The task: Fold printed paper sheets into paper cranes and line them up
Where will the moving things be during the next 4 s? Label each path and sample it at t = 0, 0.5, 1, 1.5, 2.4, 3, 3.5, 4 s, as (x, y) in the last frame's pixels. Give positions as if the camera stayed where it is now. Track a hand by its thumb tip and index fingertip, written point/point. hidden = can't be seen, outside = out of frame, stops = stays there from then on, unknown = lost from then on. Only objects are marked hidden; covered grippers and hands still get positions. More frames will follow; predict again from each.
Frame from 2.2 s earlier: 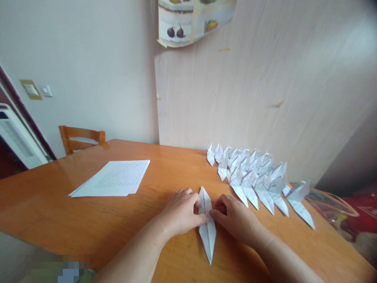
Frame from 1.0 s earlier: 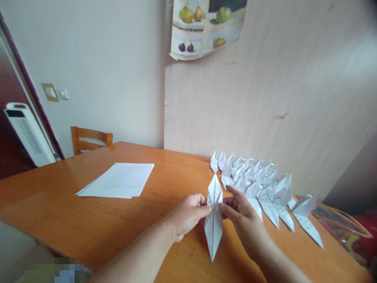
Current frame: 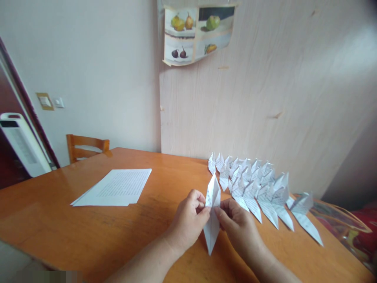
left hand: (210, 208)/(205, 206) (211, 208)/(205, 206) (208, 209)/(204, 209) (208, 209)/(203, 208) (209, 210)/(206, 208) (212, 211)/(209, 211) stops

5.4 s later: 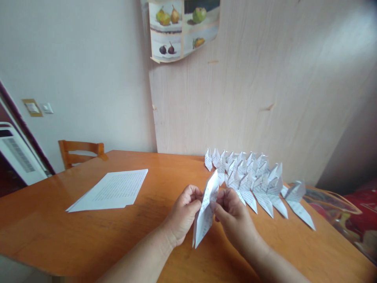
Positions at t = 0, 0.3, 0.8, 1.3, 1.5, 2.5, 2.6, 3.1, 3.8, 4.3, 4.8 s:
left hand: (207, 202)/(201, 199) (207, 204)/(205, 204) (207, 201)/(206, 202) (207, 202)/(206, 199) (208, 201)/(204, 196) (209, 201)/(205, 202) (209, 201)/(204, 202) (211, 203)/(205, 203) (209, 201)/(209, 203) (208, 199)/(208, 203) (207, 199)/(204, 206)
right hand: (211, 201)/(217, 203) (211, 208)/(210, 209) (208, 201)/(210, 204) (209, 201)/(211, 208) (209, 200)/(215, 202) (209, 200)/(211, 210) (209, 200)/(210, 209) (208, 203)/(206, 209) (212, 200)/(215, 213) stops

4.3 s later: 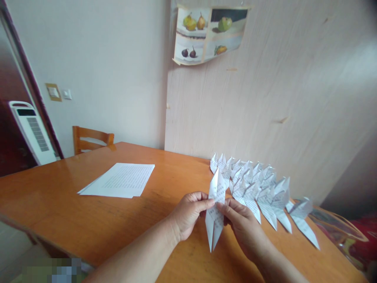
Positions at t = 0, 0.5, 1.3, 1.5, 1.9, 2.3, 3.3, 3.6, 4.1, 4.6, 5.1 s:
partly folded paper crane: (216, 210) (217, 211) (214, 218) (214, 220) (212, 224) (212, 225) (215, 212) (215, 205) (203, 222) (197, 247) (197, 249)
left hand: (216, 201)/(215, 205) (215, 201)/(211, 208) (219, 206)/(217, 204) (215, 199)/(214, 202) (204, 185)/(203, 196) (218, 205)/(211, 204) (217, 206)/(213, 206) (215, 202)/(213, 205) (196, 218)/(205, 221) (186, 237)/(199, 240) (195, 245)/(195, 240)
right hand: (220, 203)/(220, 215) (220, 205)/(220, 215) (213, 210)/(213, 219) (212, 213)/(214, 220) (211, 217)/(214, 226) (210, 219)/(211, 226) (217, 206)/(216, 213) (219, 205)/(217, 208) (211, 223)/(205, 225) (209, 238)/(200, 246) (204, 240)/(200, 243)

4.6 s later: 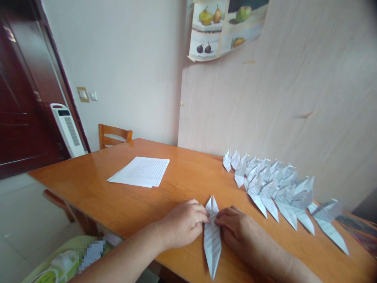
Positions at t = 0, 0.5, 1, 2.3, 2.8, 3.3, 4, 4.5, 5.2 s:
left hand: (202, 225)/(214, 229) (210, 232)/(210, 228) (209, 234)/(212, 220) (211, 234)/(213, 200) (214, 231)/(210, 211) (210, 225)/(210, 213) (201, 223)/(208, 227) (200, 223)/(208, 227) (202, 232)/(210, 225)
right hand: (224, 228)/(216, 234) (219, 229)/(215, 232) (219, 231)/(214, 230) (221, 233)/(215, 233) (220, 230)/(217, 233) (219, 230)/(215, 232) (222, 229)/(221, 234) (227, 221)/(222, 225) (225, 231)/(215, 233)

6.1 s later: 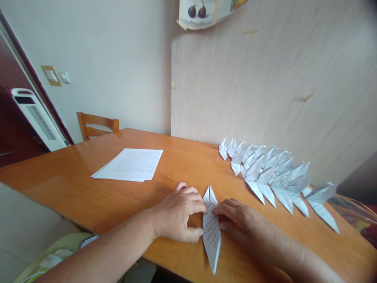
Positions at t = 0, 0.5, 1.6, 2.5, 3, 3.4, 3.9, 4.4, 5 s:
partly folded paper crane: (211, 228) (211, 228) (211, 226) (211, 224) (212, 222) (211, 222) (211, 222) (212, 223) (211, 219)
left hand: (201, 235)/(209, 217) (210, 251)/(209, 218) (205, 214)/(203, 215) (205, 212)/(208, 203) (201, 211)/(212, 185) (201, 212)/(209, 191) (202, 211)/(209, 208) (202, 211)/(212, 207) (207, 212)/(205, 217)
right hand: (224, 223)/(216, 224) (222, 218)/(217, 224) (218, 215)/(222, 224) (216, 210)/(220, 217) (217, 209)/(222, 216) (217, 212)/(222, 212) stops

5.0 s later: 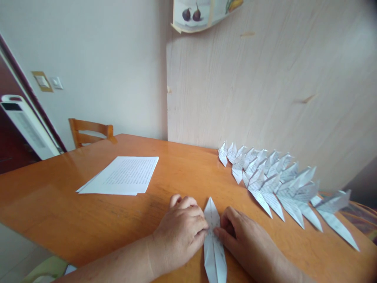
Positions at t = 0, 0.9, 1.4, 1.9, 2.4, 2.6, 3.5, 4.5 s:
partly folded paper crane: (213, 240) (214, 246) (215, 248) (216, 246) (216, 247) (217, 248) (216, 245) (212, 242)
left hand: (209, 231)/(206, 237) (205, 232)/(215, 231) (206, 232)/(215, 231) (207, 229)/(216, 223) (201, 224)/(217, 215) (204, 228)/(216, 216) (209, 230)/(216, 227) (204, 231)/(205, 222)
right hand: (221, 230)/(226, 232) (220, 230)/(225, 232) (218, 230)/(225, 232) (213, 230)/(224, 230) (210, 228)/(224, 228) (210, 230)/(224, 228) (220, 234)/(226, 230) (220, 214)/(224, 220)

